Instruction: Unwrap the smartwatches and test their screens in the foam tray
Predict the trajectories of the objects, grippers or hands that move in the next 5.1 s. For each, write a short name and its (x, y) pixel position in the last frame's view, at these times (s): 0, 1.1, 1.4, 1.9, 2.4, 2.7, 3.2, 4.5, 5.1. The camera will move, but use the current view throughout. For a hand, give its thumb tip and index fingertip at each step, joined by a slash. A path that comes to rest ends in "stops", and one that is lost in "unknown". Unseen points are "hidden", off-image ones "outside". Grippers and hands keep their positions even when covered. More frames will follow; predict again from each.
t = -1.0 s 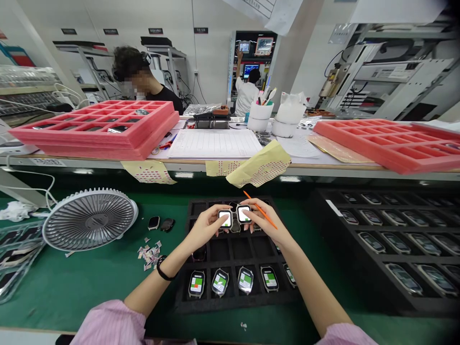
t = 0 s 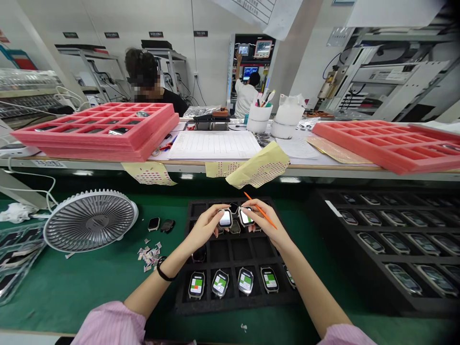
orange stick tool: (261, 211) (259, 212) (259, 212) (260, 210) (260, 210) (258, 210) (258, 210) (245, 222) (259, 226)
silver smartwatch body: (224, 218) (221, 220) (223, 215) (219, 220) (224, 213) (222, 213) (220, 215) (227, 228) (230, 232)
silver smartwatch body: (246, 217) (244, 217) (241, 213) (247, 217) (245, 212) (241, 212) (242, 214) (234, 225) (238, 229)
left hand: (226, 212)/(230, 208) (227, 212)/(229, 210) (230, 221)/(228, 205) (225, 209)/(227, 210) (227, 216)/(227, 200) (227, 214)/(227, 201) (228, 212)/(228, 204) (225, 232)/(234, 217) (231, 238)/(241, 217)
right hand: (242, 210)/(243, 208) (244, 209)/(241, 209) (243, 217)/(239, 206) (242, 213)/(243, 210) (241, 217)/(242, 206) (243, 213)/(239, 205) (242, 213)/(239, 207) (232, 222)/(227, 210) (240, 235)/(230, 218)

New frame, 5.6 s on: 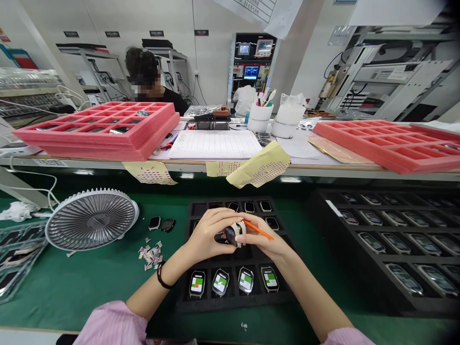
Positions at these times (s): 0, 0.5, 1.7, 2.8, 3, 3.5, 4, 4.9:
orange stick tool: (258, 229) (288, 241) (288, 245) (257, 217) (257, 217) (261, 218) (257, 225) (287, 238)
silver smartwatch body: (233, 235) (228, 226) (231, 231) (231, 223) (231, 223) (227, 218) (220, 234) (219, 249)
silver smartwatch body: (241, 231) (236, 224) (239, 226) (239, 219) (239, 220) (241, 217) (244, 230) (240, 248)
left hand: (232, 239)/(244, 220) (228, 234)/(237, 212) (229, 238)/(241, 216) (238, 234)/(236, 211) (237, 234)/(235, 211) (234, 228)/(230, 207) (222, 241)/(226, 226) (198, 275)/(194, 280)
right hand: (234, 239)/(227, 220) (289, 226)/(256, 236) (285, 230)/(256, 248) (238, 220)/(253, 221) (238, 219)/(252, 221) (244, 214)/(257, 219) (240, 221)/(253, 227) (280, 231)/(278, 237)

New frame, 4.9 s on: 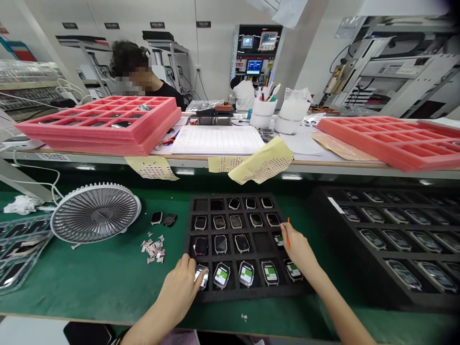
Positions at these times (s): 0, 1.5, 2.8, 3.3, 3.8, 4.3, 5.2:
orange stick tool: (288, 234) (254, 204) stops
silver smartwatch body: (201, 277) (222, 204) (220, 203) (220, 201) (220, 202) (220, 202) (219, 207)
silver smartwatch body: (279, 240) (240, 209) (240, 209) (239, 207) (239, 206) (239, 209) (243, 212)
left hand: (199, 269)/(196, 273) (223, 201)/(223, 196) (220, 197)/(222, 197) (225, 206)/(222, 195) (222, 201)/(221, 195) (223, 203)/(222, 195) (223, 200)/(222, 200)
right hand: (281, 227)/(279, 233) (240, 209)/(234, 200) (244, 205)/(235, 198) (243, 208)/(235, 197) (240, 215)/(234, 196) (239, 212)/(234, 197) (240, 206)/(234, 199)

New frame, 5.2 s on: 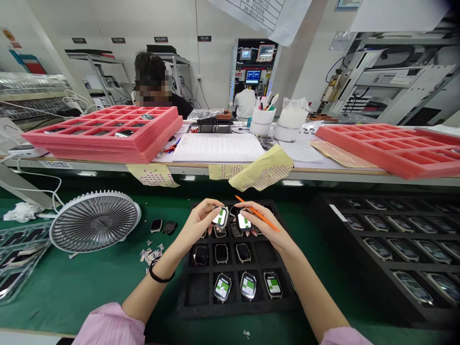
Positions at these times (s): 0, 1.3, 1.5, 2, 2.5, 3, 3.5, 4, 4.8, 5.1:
orange stick tool: (257, 213) (255, 215) (255, 215) (258, 214) (256, 212) (257, 211) (255, 212) (250, 219) (259, 225) (259, 227)
silver smartwatch body: (220, 217) (221, 215) (222, 213) (222, 219) (224, 211) (224, 210) (218, 207) (230, 222) (230, 230) (230, 230)
silver smartwatch body: (244, 220) (238, 217) (240, 217) (246, 220) (241, 213) (243, 211) (242, 213) (238, 226) stops
left hand: (223, 208)/(223, 208) (228, 217)/(223, 207) (229, 219)/(223, 205) (223, 208)/(225, 209) (228, 218)/(224, 203) (225, 212)/(225, 200) (228, 220)/(220, 198) (230, 227)/(234, 212) (234, 236)/(243, 216) (236, 237)/(243, 218)
right hand: (241, 214)/(235, 207) (240, 222)/(232, 206) (239, 226)/(233, 207) (238, 214)/(237, 213) (240, 221)/(236, 203) (242, 214)/(238, 200) (238, 221)/(236, 201) (236, 216)/(229, 205) (239, 232)/(228, 216) (236, 236)/(228, 216)

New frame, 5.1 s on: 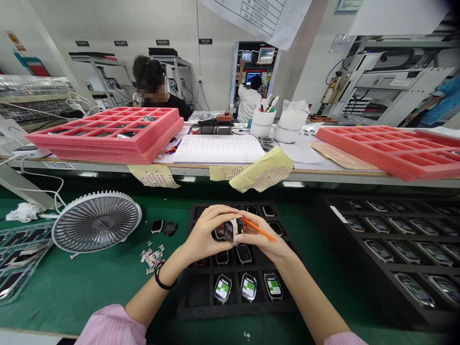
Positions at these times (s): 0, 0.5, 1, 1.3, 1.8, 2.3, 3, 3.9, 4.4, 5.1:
orange stick tool: (259, 228) (266, 219) (282, 232) (282, 233) (279, 236) (280, 238) (251, 223) (258, 215) (281, 229) (302, 242)
silver smartwatch body: (231, 231) (226, 226) (224, 222) (225, 223) (226, 224) (226, 225) (227, 224) (219, 211) (240, 235) (264, 256)
silver smartwatch body: (239, 226) (234, 225) (233, 219) (234, 220) (232, 220) (232, 221) (236, 221) (240, 217) (272, 227) (288, 252)
left hand: (236, 238)/(244, 219) (231, 231)/(236, 212) (231, 230)/(233, 209) (227, 229)/(234, 211) (228, 229)/(236, 211) (228, 231)/(236, 211) (229, 229)/(236, 213) (227, 218)/(219, 199) (243, 227)/(245, 226) (260, 257)/(260, 255)
right hand: (236, 237)/(228, 217) (258, 213)/(241, 202) (280, 217)/(259, 229) (276, 214)/(257, 228) (272, 217)/(253, 232) (272, 218)/(252, 234) (229, 227)/(248, 228) (244, 212)/(257, 221) (267, 221)/(281, 234) (283, 239)/(300, 248)

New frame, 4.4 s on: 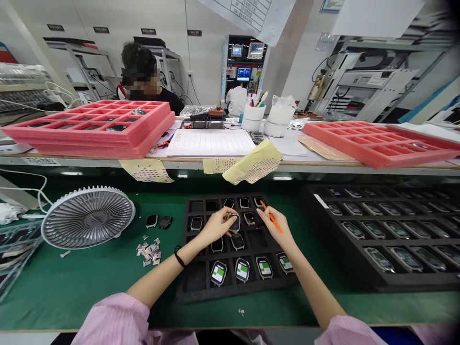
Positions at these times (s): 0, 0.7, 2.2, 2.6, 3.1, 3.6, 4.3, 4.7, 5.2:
orange stick tool: (271, 217) (289, 228) (248, 265) (258, 259) (256, 202) (254, 203) stops
silver smartwatch body: (234, 223) (256, 241) (255, 237) stops
silver smartwatch body: (263, 215) (277, 237) (276, 235) (276, 235) hidden hidden hidden hidden hidden
silver smartwatch body: (218, 273) (218, 273) (224, 272) (229, 231) (225, 207) (223, 206) (221, 205) (222, 206) (223, 200)
silver smartwatch body: (242, 269) (242, 269) (242, 267) (244, 263) (240, 207) (241, 210) stops
left hand: (237, 216)/(238, 216) (253, 243)/(253, 242) (222, 297)/(230, 271) (232, 246)/(232, 226) (230, 210)/(228, 201) (223, 199)/(225, 200) (226, 203)/(223, 201) (223, 201)/(223, 200) (229, 212)/(223, 195)
right hand: (258, 210)/(271, 221) (273, 226)/(288, 233) (239, 258)/(234, 261) (246, 250)/(240, 255) (242, 210)/(238, 200) (243, 204)/(237, 204) (239, 210)/(234, 205) (238, 211)/(234, 205) (242, 207)/(236, 205)

